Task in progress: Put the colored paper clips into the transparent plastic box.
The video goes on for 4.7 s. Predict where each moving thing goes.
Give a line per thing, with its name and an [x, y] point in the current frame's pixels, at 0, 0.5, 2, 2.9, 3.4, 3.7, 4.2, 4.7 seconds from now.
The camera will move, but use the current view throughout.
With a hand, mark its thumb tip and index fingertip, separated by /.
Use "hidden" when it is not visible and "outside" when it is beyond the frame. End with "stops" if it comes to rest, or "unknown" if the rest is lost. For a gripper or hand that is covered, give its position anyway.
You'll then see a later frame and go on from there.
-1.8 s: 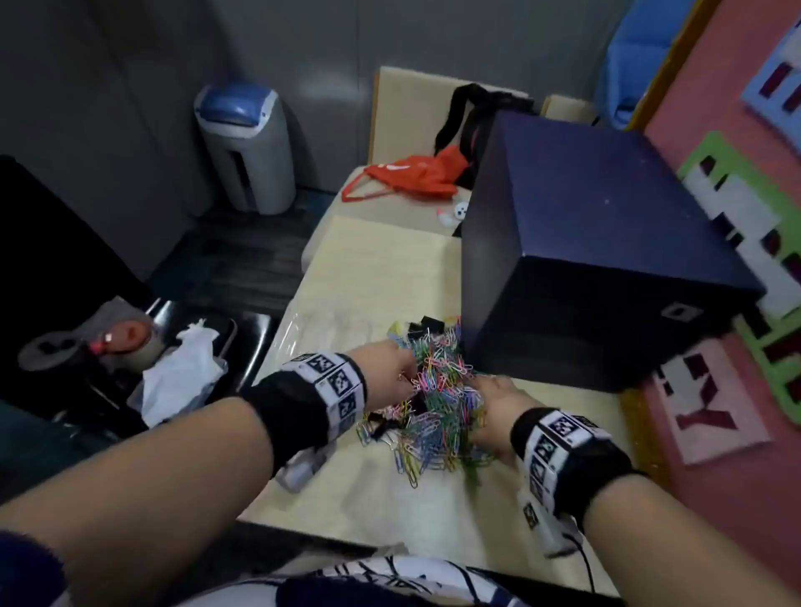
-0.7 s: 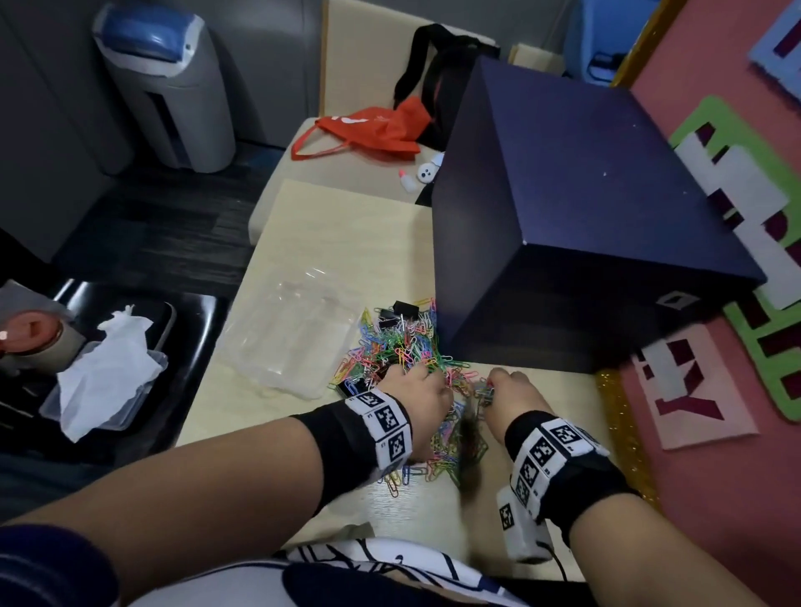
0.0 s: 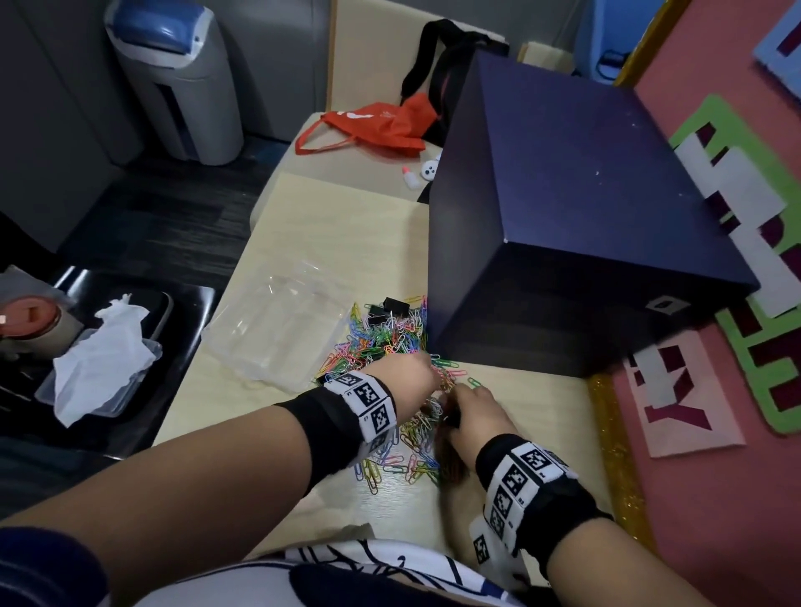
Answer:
bunch of colored paper clips: [434, 395] [338, 312] [309, 307] [307, 326] [307, 326] hidden hidden hidden
bunch of colored paper clips: hidden hidden hidden [444, 414] [421, 362] [346, 325] [313, 319] hidden
left hand: [415, 387]/[424, 384] [355, 315]/[352, 310] [329, 347]/[331, 327] [406, 402]/[418, 394] [406, 348]/[400, 334] [315, 321]/[300, 316] [298, 327]/[310, 325] [358, 405]/[378, 380]
right hand: [452, 423]/[448, 399] [442, 394]/[442, 380] [434, 412]/[447, 390] [463, 425]/[452, 402] [440, 387]/[438, 377] [363, 342]/[368, 336] [405, 348]/[395, 328] [429, 413]/[419, 388]

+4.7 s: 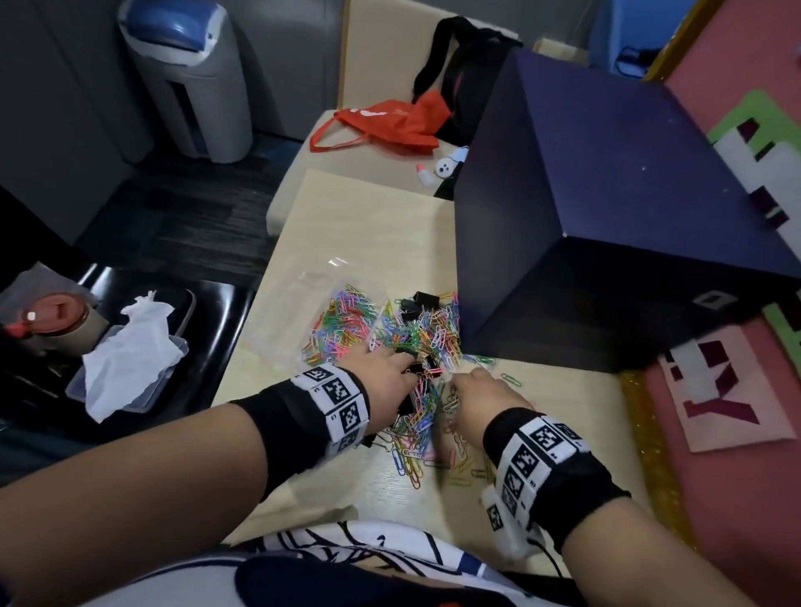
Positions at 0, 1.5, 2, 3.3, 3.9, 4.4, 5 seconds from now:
black binder clip: hidden hidden [485, 371] [600, 400] stops
bunch of colored paper clips: hidden [493, 410] [486, 396] [471, 408] [397, 329] [354, 321] hidden
left hand: [399, 400]/[416, 376] [471, 417]/[476, 413] [475, 366]/[489, 346] [438, 405]/[439, 405] [366, 322]/[360, 320] [337, 319]/[343, 319] [401, 393]/[408, 371]
right hand: [468, 408]/[455, 383] [520, 408]/[488, 389] [489, 385]/[486, 385] [495, 421]/[476, 395] [414, 347]/[413, 329] [422, 323]/[417, 315] [472, 396]/[457, 379]

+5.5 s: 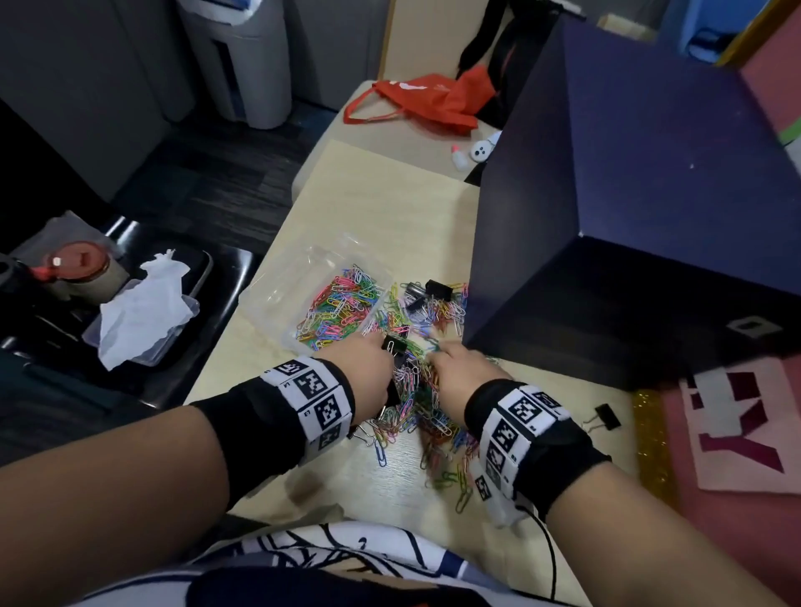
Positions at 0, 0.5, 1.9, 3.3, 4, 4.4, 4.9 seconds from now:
black binder clip: [438, 290] [443, 311] [531, 368] hidden [581, 393] stops
bunch of colored paper clips: hidden hidden hidden hidden hidden [449, 419] [469, 432]
left hand: [385, 380]/[378, 367] [392, 384]/[389, 363] [412, 366]/[434, 353] [372, 332]/[374, 324] [407, 320]/[410, 311] [403, 382]/[396, 369] [436, 467]/[457, 389]
right hand: [457, 384]/[432, 359] [452, 387]/[433, 346] [534, 388]/[527, 355] [427, 291]/[434, 285] [456, 406]/[436, 354] [518, 423]/[511, 392] [481, 498]/[507, 423]

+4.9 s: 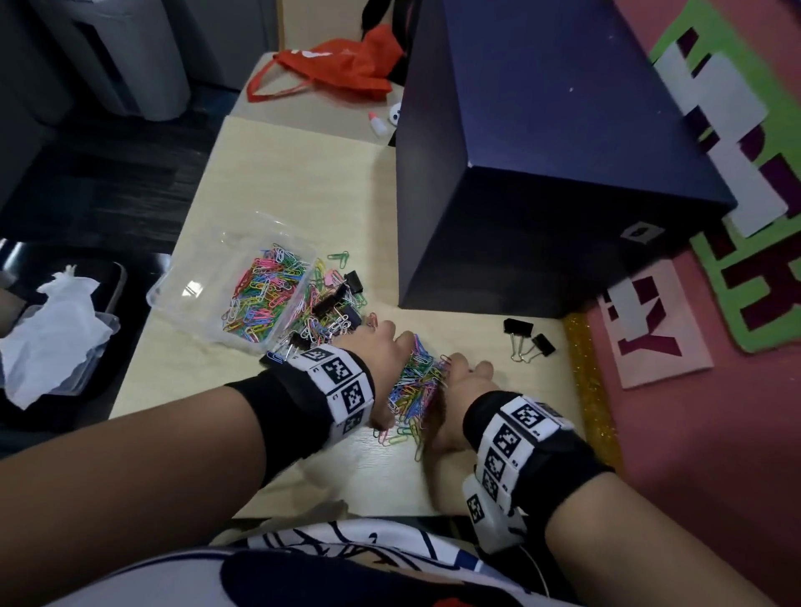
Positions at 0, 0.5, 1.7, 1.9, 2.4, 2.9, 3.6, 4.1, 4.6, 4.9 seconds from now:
bunch of colored paper clips: [417, 386] [408, 371] [274, 272] [270, 281] hidden hidden hidden hidden hidden hidden
bunch of colored paper clips: hidden hidden hidden hidden hidden [385, 376] [403, 367] [346, 313] [265, 275] hidden
left hand: [389, 425]/[399, 348] [380, 368]/[392, 350] [260, 297]/[258, 275] [249, 292]/[255, 279] [327, 381]/[350, 358] [339, 361]/[366, 334] [355, 361]/[370, 356] [327, 306]/[329, 285] [235, 295]/[254, 278] [267, 308]/[267, 292]
right hand: [437, 444]/[453, 370] [398, 397]/[408, 354] [283, 273]/[289, 260] [302, 269]/[308, 253] [414, 358]/[393, 350] [418, 364]/[411, 348] [432, 366]/[420, 359] [364, 329]/[362, 319] [273, 245]/[279, 240] [362, 293]/[347, 297]

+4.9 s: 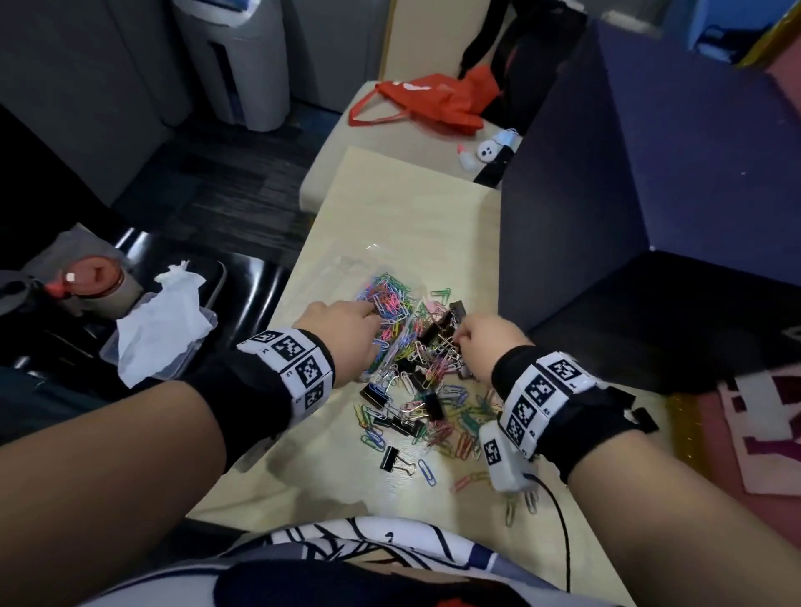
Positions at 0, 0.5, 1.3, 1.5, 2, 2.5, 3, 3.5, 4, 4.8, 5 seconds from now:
black binder clip: hidden [470, 392] [467, 386] [472, 387] [506, 382] [536, 378] stops
small black binder clip: hidden hidden hidden hidden [537, 413] [600, 410] stops
left hand: [381, 340]/[377, 323] [423, 400]/[438, 386] [432, 400]/[449, 393] [445, 386]/[462, 380] [494, 376]/[494, 366] [484, 398]/[498, 379] [469, 422]/[483, 396] [471, 440]/[503, 414] [418, 443]/[446, 411] [378, 423]/[379, 423] [367, 423]/[365, 418]
right hand: [470, 339]/[451, 338] [509, 386]/[501, 376] [463, 396]/[474, 372] [479, 393]/[483, 367] [553, 394]/[543, 398] [591, 440]/[574, 409] [546, 432]/[541, 410] [532, 412]/[511, 389] [509, 437]/[486, 395] [444, 424]/[427, 396] [437, 423]/[423, 398]

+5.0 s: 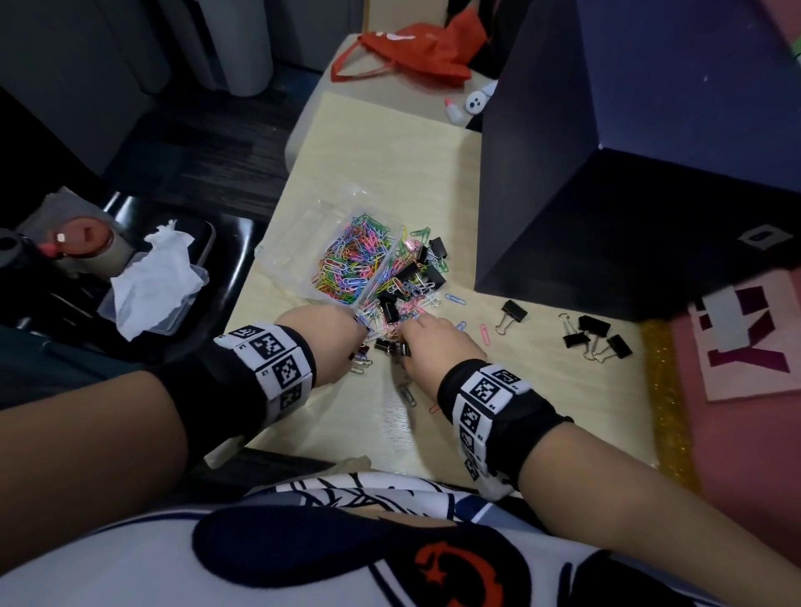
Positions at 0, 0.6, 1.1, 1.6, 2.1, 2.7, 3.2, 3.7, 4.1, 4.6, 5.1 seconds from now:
small black binder clip: hidden hidden hidden hidden [422, 338] [577, 336] [573, 346] [570, 357] stops
small black binder clip: hidden hidden hidden hidden [384, 313] [479, 325] [555, 335] stops
left hand: [347, 350]/[346, 347] [350, 355]/[351, 352] [349, 345]/[358, 340] [364, 334]/[354, 326] [392, 315]/[369, 315] [537, 309]/[552, 287] [368, 310]/[374, 306] [344, 335]/[354, 325] [332, 339]/[344, 330] [350, 353]/[354, 343] [349, 353]/[353, 327]
right hand: [415, 350]/[402, 329] [410, 342]/[401, 338] [397, 348]/[391, 339] [406, 346]/[396, 331] [427, 340]/[423, 340] [582, 331]/[576, 328] [467, 307]/[457, 301] [400, 350]/[390, 337] [396, 357]/[400, 345] [360, 353]/[382, 336] [380, 354]/[384, 337]

